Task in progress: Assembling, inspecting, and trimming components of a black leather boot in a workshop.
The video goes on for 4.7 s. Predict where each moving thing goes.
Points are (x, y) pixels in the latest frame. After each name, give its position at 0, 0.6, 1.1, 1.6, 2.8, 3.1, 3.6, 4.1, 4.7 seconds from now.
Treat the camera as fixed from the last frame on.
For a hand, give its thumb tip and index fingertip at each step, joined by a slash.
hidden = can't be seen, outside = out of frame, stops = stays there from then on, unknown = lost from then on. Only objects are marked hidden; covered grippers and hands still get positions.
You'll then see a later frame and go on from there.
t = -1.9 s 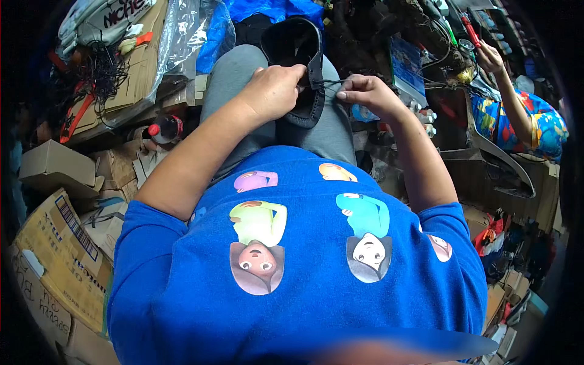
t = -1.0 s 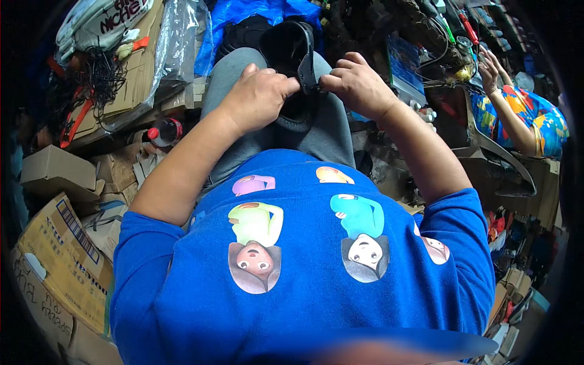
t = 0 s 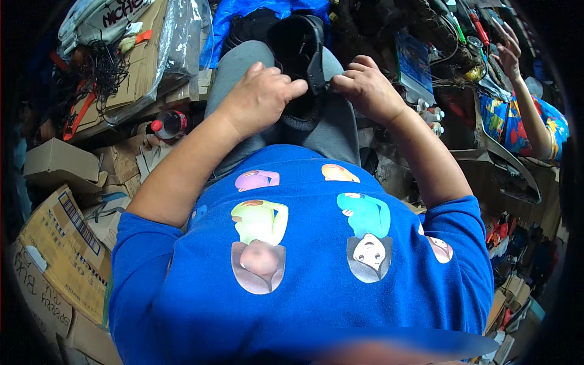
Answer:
black leather boot: (299, 62) (298, 62) (300, 65) (296, 60) (295, 68) (295, 68) (300, 72) (301, 76) (300, 79)
needle with black thread: (329, 85) (320, 80) (409, 57) hidden (379, 88) (351, 78) (332, 74) (329, 79) (324, 81)
left hand: (285, 94)/(295, 92) (282, 86)/(294, 85) (278, 82)/(289, 77) (281, 86)/(290, 82) (140, 105)/(148, 110) (260, 76)/(264, 54) (310, 77)/(311, 64) (313, 75)/(319, 67) (305, 73)/(318, 67)
right hand: (347, 89)/(336, 87) (340, 82)/(330, 81) (442, 63)/(436, 59) (308, 84)/(292, 55) (473, 86)/(466, 77) (374, 88)/(361, 74) (343, 76)/(337, 69) (337, 85)/(332, 79) (349, 88)/(330, 81)

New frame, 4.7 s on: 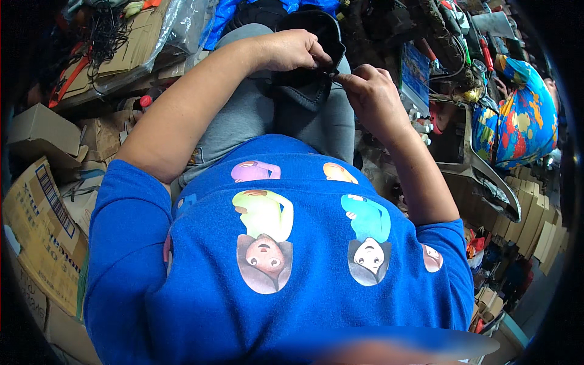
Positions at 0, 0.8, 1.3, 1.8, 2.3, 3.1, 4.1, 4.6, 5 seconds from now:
black leather boot: (308, 71) (308, 65) (308, 60) (308, 60) (308, 60) (308, 60) (305, 55) (312, 59) (317, 60)
needle with black thread: (332, 77) (323, 48) (277, 87) (277, 44) (303, 56) (344, 79) (266, 61) (317, 66) (322, 69)
left hand: (314, 65)/(327, 62) (318, 56)/(327, 51) (244, 114)/(243, 101) outside/(230, 15) (307, 48)/(302, 16) (293, 38)/(287, 4) (238, 58)/(257, 46) (305, 65)/(311, 60) (308, 64)/(316, 61)
right hand: (355, 88)/(337, 78) (338, 72)/(332, 68) (375, 86)/(368, 92) (354, 113)/(367, 124) (386, 80)/(380, 71) (357, 96)/(355, 87) (354, 81)/(321, 48) (351, 83)/(352, 58) (352, 82)/(352, 58)

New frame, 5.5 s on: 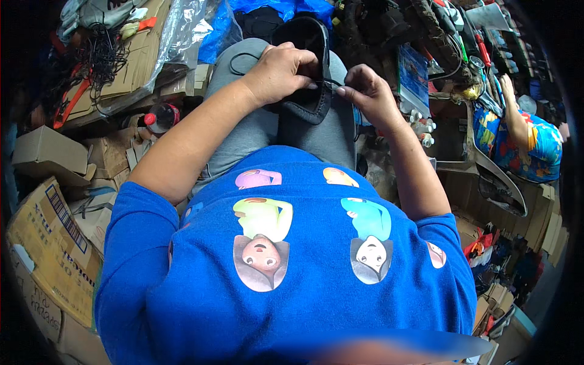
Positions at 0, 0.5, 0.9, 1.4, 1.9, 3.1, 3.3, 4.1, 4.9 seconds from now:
black leather boot: (308, 69) (308, 70) (303, 66) (303, 66) (303, 66) (324, 51) (290, 37) (229, 62) (225, 84)
needle with black thread: (332, 86) (325, 85) (335, 80) (349, 73) (329, 65) hidden hidden (339, 79) (391, 33)
left hand: (309, 81)/(313, 69) (313, 84)/(318, 67) (293, 78)/(290, 70) (263, 95)/(267, 91) (280, 78)/(275, 74) (301, 15)/(318, 8) (289, 5)/outside (203, 36)/(204, 27) (207, 58)/(205, 61)
right hand: (339, 91)/(346, 77) (330, 88)/(332, 84) (347, 81)/(352, 83) (359, 69)/(350, 70) (352, 66)/(342, 66) (407, 102)/(412, 87) (364, 89)/(373, 73) (385, 114)/(376, 117) (481, 58)/(474, 51)

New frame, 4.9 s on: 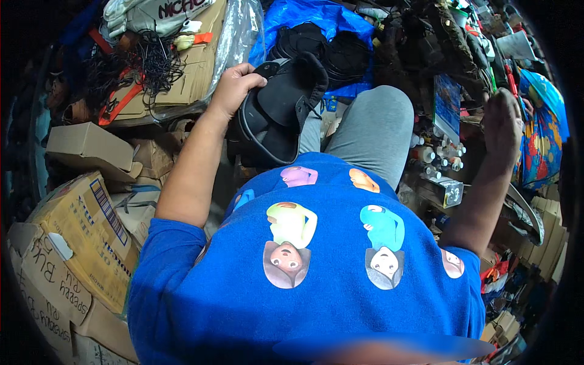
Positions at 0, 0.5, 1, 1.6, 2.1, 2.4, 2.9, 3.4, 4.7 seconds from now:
needle with black thread: (431, 78) (454, 56) (284, 77) (284, 79) (287, 76) (287, 75) (279, 75) (290, 73) (287, 72)
left hand: (262, 79)/(260, 81) (262, 80)/(261, 83) (268, 79)/(268, 80) (268, 79)/(267, 79) (272, 81)/(272, 83) (271, 80)/(272, 81) (279, 84)/(273, 77) (277, 79)/(281, 69) (276, 73)/(276, 70)
right hand: (507, 98)/(501, 91) (492, 46)/(479, 44) (296, 83)/(296, 79) (297, 84)/(296, 81) (299, 81)/(296, 79) (300, 81)/(297, 78) (302, 83)/(286, 77) (306, 75)/(302, 75) (300, 80)/(298, 76)

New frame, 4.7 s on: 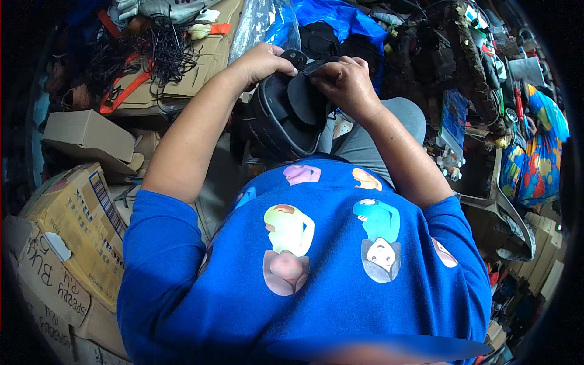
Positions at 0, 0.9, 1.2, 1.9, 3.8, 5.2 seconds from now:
black leather boot: (290, 106) (294, 108) (292, 106) (286, 106) (322, 100) (311, 107)
left hand: (294, 73)/(293, 69) (297, 79)/(294, 73) (295, 75)/(293, 70) (292, 73)/(293, 69) (306, 97)/(311, 78) (288, 94)/(302, 80)
right hand: (319, 83)/(316, 78) (320, 82)/(318, 77) (320, 84)/(317, 78) (318, 79)/(317, 73) (339, 98)/(340, 89) (338, 93)/(338, 87)

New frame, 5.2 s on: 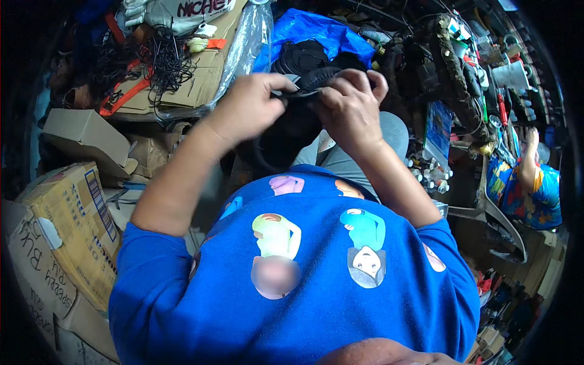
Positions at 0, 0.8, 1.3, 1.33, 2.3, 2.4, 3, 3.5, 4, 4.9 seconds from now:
black leather boot: (297, 117) (280, 101) (272, 102) (273, 102) (265, 100) (265, 101) (264, 98) (292, 115) (283, 82) (279, 94)
needle with black thread: hidden (305, 103) (310, 99) (310, 99) (390, 102) (384, 88) (423, 151) (315, 93) (339, 89) (392, 149)
left hand: (276, 105)/(289, 93) (298, 104)/(306, 81) (296, 104)/(290, 92) (296, 104)/(290, 92) (293, 103)/(287, 96) (291, 102)/(288, 99) (281, 97)/(275, 87) (299, 118)/(299, 107) (301, 56)/(284, 64) (288, 99)/(289, 79)
right hand: (322, 104)/(322, 98) (311, 113)/(310, 108) (325, 111)/(322, 109) (323, 112)/(320, 110) (405, 108)/(396, 106) (401, 92)/(389, 88) (431, 148)/(425, 149) (317, 101)/(317, 84) (349, 91)/(339, 98) (408, 161)/(413, 158)

